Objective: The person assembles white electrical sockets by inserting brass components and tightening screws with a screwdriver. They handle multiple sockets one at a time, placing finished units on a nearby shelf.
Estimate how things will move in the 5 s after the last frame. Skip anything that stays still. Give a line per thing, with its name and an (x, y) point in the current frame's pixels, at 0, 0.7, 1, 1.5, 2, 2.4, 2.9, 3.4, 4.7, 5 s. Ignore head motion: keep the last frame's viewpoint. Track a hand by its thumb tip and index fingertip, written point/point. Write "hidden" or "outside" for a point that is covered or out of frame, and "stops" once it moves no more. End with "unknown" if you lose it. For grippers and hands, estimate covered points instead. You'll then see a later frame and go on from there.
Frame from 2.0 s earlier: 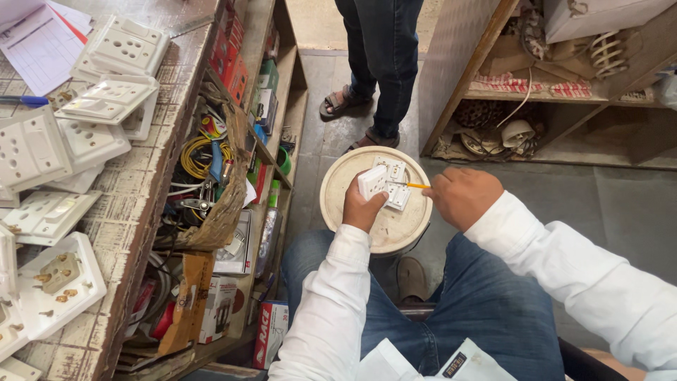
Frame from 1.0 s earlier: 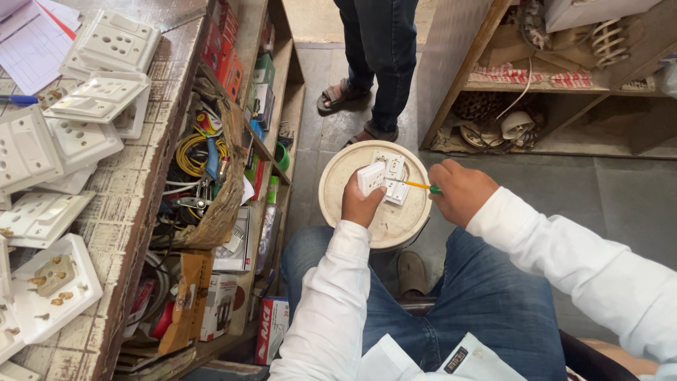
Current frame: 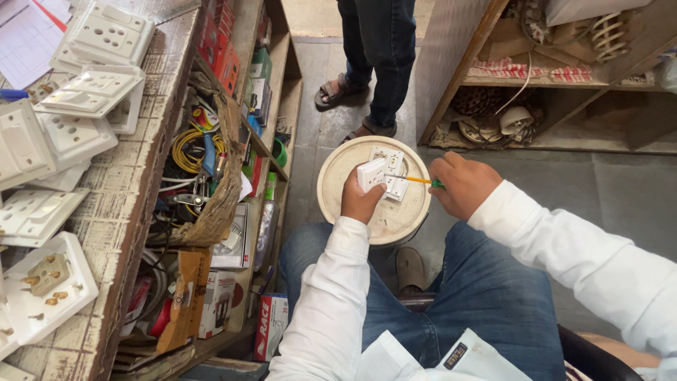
yellow and green screwdriver: (423, 181) (424, 185) (427, 183) (414, 187) (413, 187) (410, 184) (412, 184) (412, 187) (407, 190) (404, 188)
left hand: (383, 186)/(375, 165) (386, 189)/(380, 168) (378, 185)/(366, 165) (381, 185)/(370, 171) (379, 186)/(367, 175) (380, 185)/(366, 176) (378, 184)/(365, 173) (379, 186)/(366, 176) (377, 185)/(364, 174) (374, 185)/(359, 172)
right hand: (429, 193)/(436, 176) (431, 185)/(436, 186) (435, 188)/(434, 178) (420, 196)/(420, 183) (417, 200)/(422, 175) (416, 192)/(427, 180) (417, 193)/(425, 182) (418, 193)/(425, 180) (426, 206)/(412, 191) (410, 197)/(411, 188)

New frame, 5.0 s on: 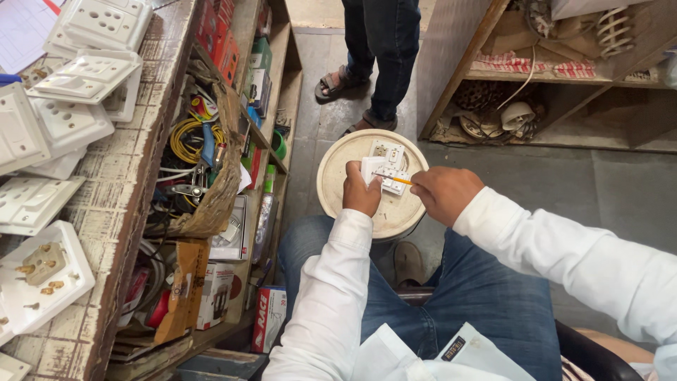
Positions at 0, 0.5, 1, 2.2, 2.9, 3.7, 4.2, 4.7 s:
yellow and green screwdriver: (408, 182) (413, 168) (422, 157) (422, 175) (418, 177) (443, 181) (431, 177) (428, 179)
white switch socket plate: (372, 171) (381, 165) (383, 163) (367, 160) (367, 159) (380, 158) (388, 157) (387, 156)
left hand: (377, 179)/(363, 166) (375, 169)/(367, 149) (393, 177)/(383, 152) (384, 175)/(372, 158) (383, 175)/(368, 156) (388, 178)/(371, 149) (387, 175)/(379, 163) (385, 174)/(378, 163)
right hand: (414, 192)/(415, 182) (405, 178)/(413, 167) (418, 169)/(424, 157) (433, 186)/(438, 175) (425, 184)/(437, 179) (450, 187)/(449, 181) (440, 186)/(438, 172) (434, 188)/(434, 174)

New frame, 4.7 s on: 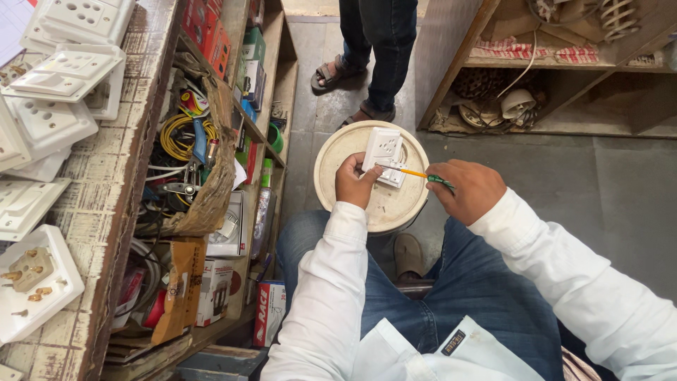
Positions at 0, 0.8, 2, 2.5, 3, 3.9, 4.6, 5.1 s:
yellow and green screwdriver: (423, 176) (416, 179) (419, 175) (413, 174) (412, 175) (411, 180) (418, 187) (407, 196)
white switch socket plate: (382, 151) (379, 151) (373, 151) (372, 150) (371, 152) (372, 154) (357, 153) outside
left hand: (380, 170)/(372, 158) (379, 169)/(369, 159) (378, 168)/(369, 159) (376, 169)/(367, 159) (376, 171)/(365, 161) (376, 170)/(368, 160) (364, 165)/(353, 157) (1, 219)/(2, 189)
right hand: (429, 185)/(429, 170) (424, 181)/(431, 174) (421, 184)/(432, 170) (420, 179)/(427, 172) (419, 180)/(428, 172) (414, 182)/(417, 178) (423, 182)/(411, 190) (413, 198)/(405, 200)

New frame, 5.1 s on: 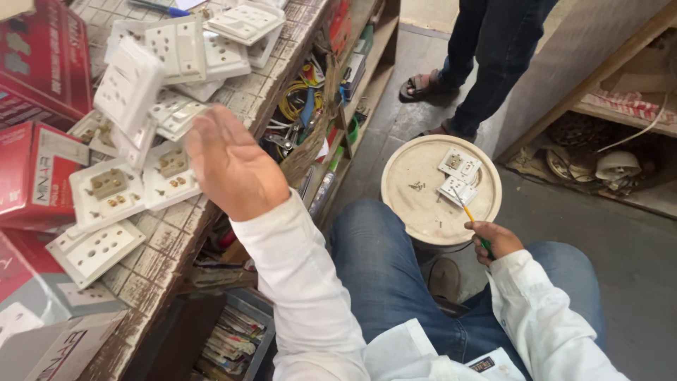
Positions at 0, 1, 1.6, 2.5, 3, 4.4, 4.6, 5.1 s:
yellow and green screwdriver: (472, 220) (511, 205) (500, 199) (520, 172) (516, 202) (502, 209) (491, 210) (499, 212)
white switch socket plate: (457, 192) (463, 203) (459, 194) (451, 191) (446, 185) (441, 183) stops
left hand: (187, 120)/(185, 100) (473, 204)/(464, 194) (450, 178)/(467, 170) (463, 196)/(460, 176) (458, 194)/(456, 170) (452, 195)/(451, 174) stops
right hand: (478, 224)/(468, 223) (506, 212)/(502, 212) (480, 207)/(488, 201) (517, 188)/(514, 164) (520, 215)/(523, 202) (500, 220)/(515, 210) (500, 216)/(506, 219) (500, 213)/(512, 205)

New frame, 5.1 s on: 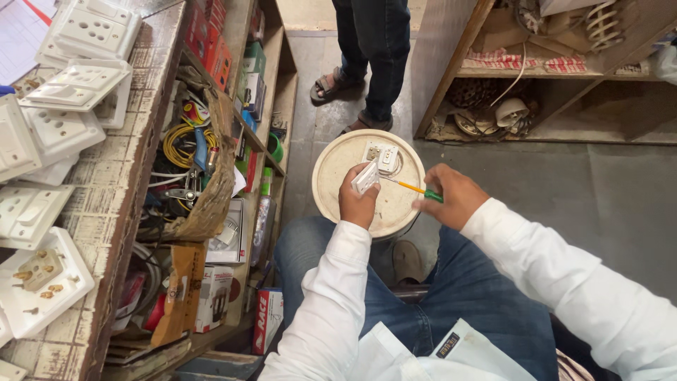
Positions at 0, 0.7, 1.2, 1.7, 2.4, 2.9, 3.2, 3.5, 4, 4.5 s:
right hand: (422, 193)/(431, 182) (424, 190)/(430, 187) (426, 199)/(437, 186) (428, 198)/(436, 194) (425, 196)/(419, 198) (424, 189)/(423, 185) (426, 193)/(414, 199) (431, 198)/(434, 188) (423, 200)/(426, 190) (422, 201)/(424, 193)

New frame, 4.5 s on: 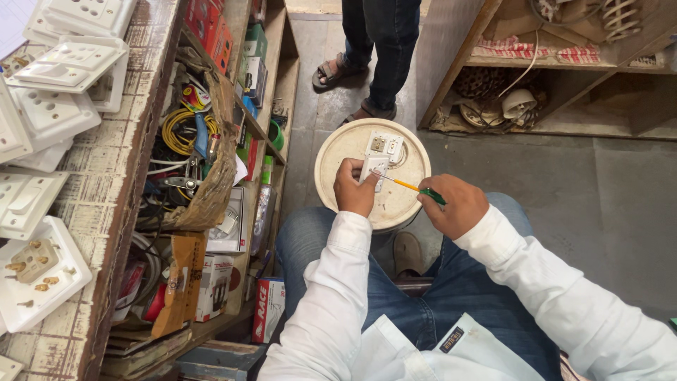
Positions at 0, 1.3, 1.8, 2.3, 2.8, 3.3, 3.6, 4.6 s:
yellow and green screwdriver: (417, 188) (411, 182) (416, 187) (416, 183) (411, 187) (412, 186) (407, 191) (415, 156)
left hand: (377, 174)/(366, 168) (375, 175)/(369, 169) (375, 176)/(368, 170) (375, 176)/(368, 170) (376, 176)/(369, 171) (374, 176)/(368, 170) (371, 177)/(365, 173) (388, 176)/(386, 155)
right hand: (422, 197)/(423, 189) (418, 186)/(428, 182) (418, 196)/(426, 178) (419, 190)/(428, 182) (417, 191)/(426, 189) (416, 188)/(419, 184) (413, 192)/(414, 191) (409, 174)/(414, 160)

